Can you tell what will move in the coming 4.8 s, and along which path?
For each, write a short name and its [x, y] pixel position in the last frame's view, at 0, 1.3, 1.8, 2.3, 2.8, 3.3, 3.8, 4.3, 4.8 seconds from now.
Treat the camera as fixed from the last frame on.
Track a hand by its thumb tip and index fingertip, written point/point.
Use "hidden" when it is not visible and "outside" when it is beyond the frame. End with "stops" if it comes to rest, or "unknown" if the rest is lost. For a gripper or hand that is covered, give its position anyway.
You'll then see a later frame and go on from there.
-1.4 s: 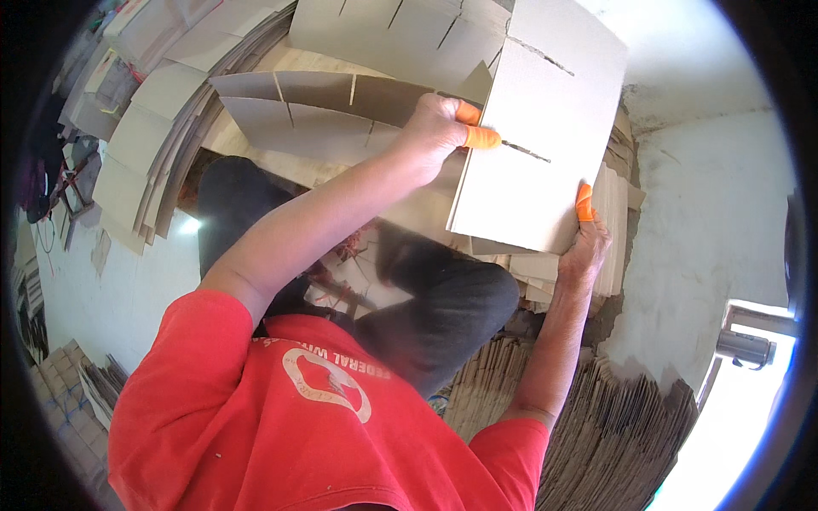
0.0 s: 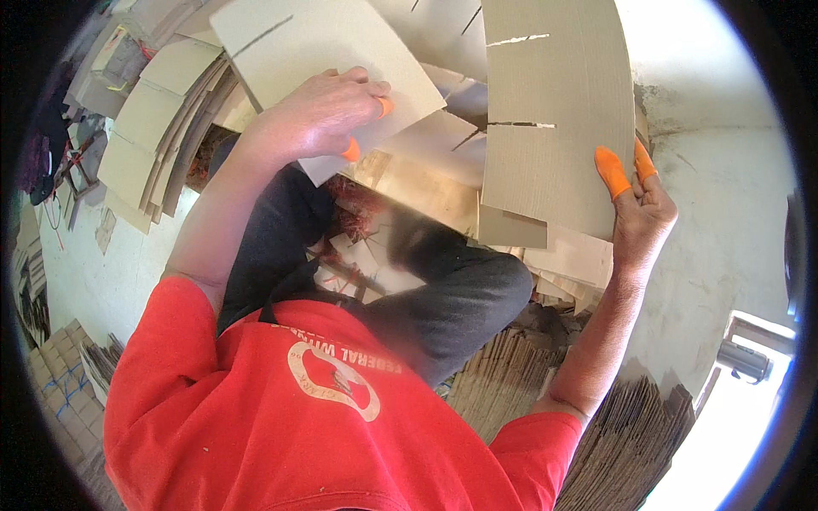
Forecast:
long slotted cardboard strip: [428, 138] [428, 138] [428, 138] [428, 138] [457, 154] [415, 147] [414, 138] [389, 115] [389, 115]
long slotted cardboard strip: [458, 92] [418, 108] [416, 95] [439, 109] [424, 58] [424, 58] [424, 58] [421, 60] [405, 67]
short slotted cardboard sheet: [556, 109] [531, 118] [517, 111] [505, 121] [501, 114] [504, 116] [488, 113] [492, 114] [469, 121]
short slotted cardboard sheet: [326, 64] [274, 49] [276, 47] [279, 53] [305, 80] [301, 74] [305, 72] [273, 31] [258, 30]
left hand: [352, 143]/[372, 111] [434, 68]/[428, 63] [437, 49]/[435, 52] [439, 73]/[435, 70] [437, 137]/[430, 135] [436, 118]/[430, 119] [429, 118]/[422, 114] [432, 31]/[424, 32] [445, 43]/[440, 35]
right hand: [605, 162]/[631, 139] [577, 166]/[600, 130] [553, 154]/[566, 116] [526, 136]/[531, 112] [525, 134]/[538, 99] [529, 151]/[542, 110] [508, 177]/[526, 142] [527, 186]/[537, 137] [513, 142]/[524, 119]

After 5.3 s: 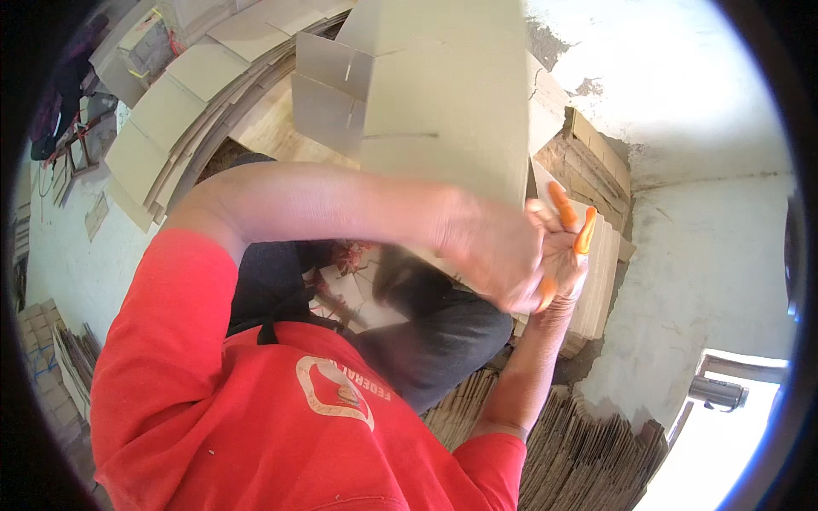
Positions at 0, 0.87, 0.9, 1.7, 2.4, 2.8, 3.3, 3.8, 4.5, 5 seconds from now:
long slotted cardboard strip: [327, 114] [394, 158] [395, 160] [379, 163] [381, 161] [442, 164] [440, 178] [383, 149] [342, 145] [343, 146]
short slotted cardboard sheet: [469, 190] [470, 222] stops
short slotted cardboard sheet: [447, 96] [509, 130] [504, 129] [462, 120] [415, 142] [418, 156] stops
short slotted cardboard sheet: hidden hidden hidden hidden hidden [561, 218] [558, 266] [569, 131] [395, 74] [391, 70]
left hand: [520, 282]/[534, 272] [388, 132]/[400, 122] [385, 133]/[396, 127] [386, 133]/[397, 133] [393, 137]/[397, 137] [401, 140]/[418, 108] [367, 115]/[380, 88] [343, 114]/[346, 93] [350, 118]/[352, 109] [354, 119]/[351, 113]
right hand: [586, 242]/[552, 189] [537, 156]/[589, 109] [532, 151]/[580, 101] [496, 146]/[528, 85] [435, 176]/[434, 124] [576, 210]/[588, 202] [567, 296]/[585, 305] [616, 194]/[653, 168] [448, 92]/[460, 59] [441, 91]/[463, 51]

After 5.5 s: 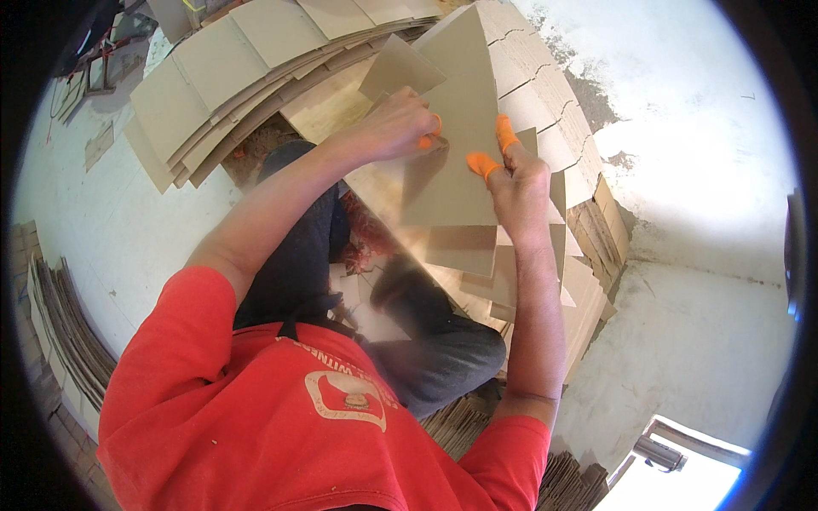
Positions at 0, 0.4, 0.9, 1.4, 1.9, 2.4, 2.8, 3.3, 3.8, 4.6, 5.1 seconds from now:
long slotted cardboard strip: [390, 170] [485, 155] [448, 175] [475, 91] [311, 36] [352, 32] stops
long slotted cardboard strip: [405, 68] [405, 68] [470, 143] hidden hidden hidden hidden hidden hidden hidden hidden
short slotted cardboard sheet: [458, 128] [434, 137] hidden hidden hidden hidden hidden hidden hidden hidden hidden
short slotted cardboard sheet: hidden hidden hidden hidden [546, 306] [555, 304] [595, 269] [588, 314] [603, 258] [609, 227] [578, 217]
long slotted cardboard strip: hidden hidden hidden hidden [488, 113] [488, 113] [488, 113] [483, 125] [478, 125] [443, 113] [425, 127]
left hand: [427, 142]/[426, 136] [426, 140]/[432, 136] [442, 129]/[495, 111] [394, 81]/[435, 63] [284, 78]/[273, 52] [372, 106]/[374, 84] [502, 127]/[516, 111] [536, 125]/[563, 115] [540, 116]/[548, 117] [532, 176]/[534, 176] [535, 195]/[536, 195]
right hand: [482, 159]/[492, 154] [443, 182]/[444, 173] [519, 210]/[531, 201] [571, 253]/[587, 237] [542, 342]/[564, 351] [557, 357]/[562, 365] [601, 322]/[605, 321] [589, 360]/[591, 367] [593, 314]/[601, 318] [591, 286]/[615, 286] [562, 278]/[592, 270]

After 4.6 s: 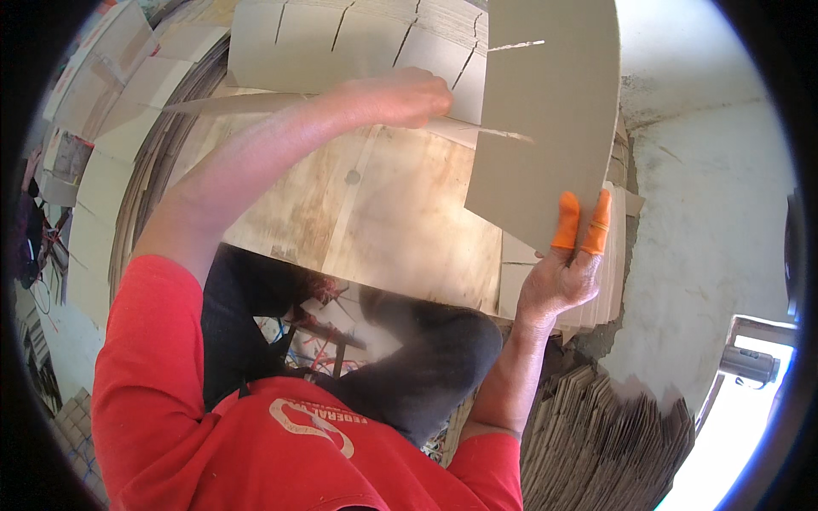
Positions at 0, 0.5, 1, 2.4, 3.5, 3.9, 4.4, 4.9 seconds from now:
short slotted cardboard sheet: [550, 109] [503, 122] [502, 129] [505, 154] [489, 159] [526, 144] [535, 120] [520, 128]
long slotted cardboard strip: [313, 102] [297, 131] [283, 142] [293, 156] [303, 164] [354, 200] [377, 211] [368, 224]
long slotted cardboard strip: [358, 54] [358, 54] [358, 54] [358, 54] [358, 54] [358, 54] [375, 72] [345, 59]
left hand: [413, 107]/[415, 106] [420, 129]/[418, 129] [420, 143]/[421, 145] [406, 158]/[401, 154] [433, 191]/[432, 190] [447, 124]/[451, 93] [418, 45]/[435, 33] [423, 72]/[423, 72]
right hand: [562, 212]/[600, 194] [519, 216]/[553, 186] [530, 220]/[548, 188] [524, 233]/[542, 197] [494, 216]/[534, 182] [517, 224]/[546, 189] [509, 216]/[547, 188] [510, 222]/[547, 186]

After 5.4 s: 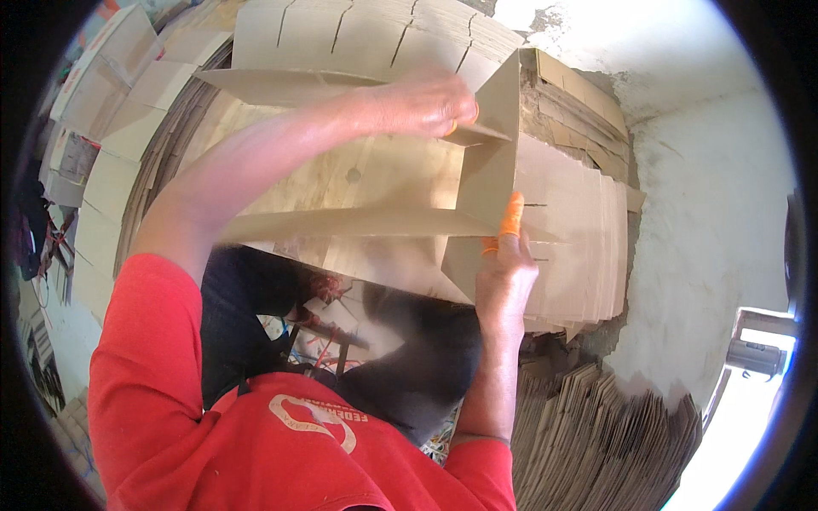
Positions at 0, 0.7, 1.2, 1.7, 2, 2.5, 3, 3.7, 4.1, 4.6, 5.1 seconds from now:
short slotted cardboard sheet: [489, 172] [474, 336] stops
long slotted cardboard strip: [364, 224] [379, 230] [355, 224] [329, 239] [322, 237] [318, 236] [328, 231] [341, 231] [340, 234] [363, 236] [362, 226]
long slotted cardboard strip: [345, 89] [299, 143] stops
short slotted cardboard sheet: [560, 230] [560, 230] [627, 238] [494, 238] [458, 223] [422, 195] [400, 210] [415, 218] [423, 218] [409, 207] [409, 207]
short slotted cardboard sheet: hidden hidden [556, 320] [556, 320] [556, 320] [556, 320] [556, 320] [556, 320] [556, 320] [556, 320] [555, 255]
left hand: [442, 115]/[436, 110] [335, 209]/[352, 146] [335, 209]/[340, 191] [350, 221]/[356, 208] [350, 216]/[359, 202] [352, 209]/[360, 199] [355, 201]/[363, 192] [354, 205]/[359, 193] [357, 209]/[363, 198] [334, 227]/[351, 181] [286, 219]/[294, 172]
right hand: [497, 250]/[520, 194] [560, 263]/[603, 261] [635, 277]/[652, 283] [583, 263]/[617, 211] [550, 254]/[584, 198] [489, 235]/[501, 186] [447, 235]/[446, 215] [459, 243]/[463, 238] [455, 230]/[448, 207] [574, 242]/[600, 231] [579, 275]/[596, 286]

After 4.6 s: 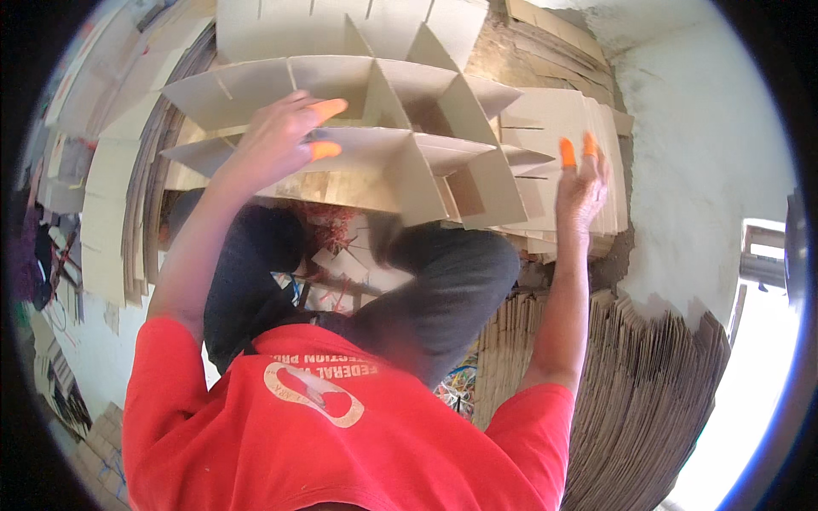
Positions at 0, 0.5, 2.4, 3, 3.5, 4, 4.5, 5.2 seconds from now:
long slotted cardboard strip: [358, 151] [356, 149] [297, 157] [313, 147] [370, 146] [368, 143] [273, 144] [250, 154]
short slotted cardboard sheet: [543, 147] [546, 157] [283, 94] [317, 121] [324, 124] stops
short slotted cardboard sheet: hidden hidden hidden [558, 154] [558, 154] [610, 147] [279, 56] [223, 99]
left hand: [330, 147]/[341, 103] [284, 151]/[288, 108] [301, 131]/[302, 121] [305, 131]/[310, 117] [256, 135]/[258, 92] [243, 133]/[241, 95] [226, 136]/[225, 120] [234, 132]/[233, 120]
right hand: [564, 149]/[587, 137] [578, 194]/[597, 204] [391, 97]/[390, 39] [364, 153]/[363, 93] [566, 204]/[598, 203] [619, 191]/[628, 198] [426, 67]/outside [282, 93]/[261, 32]

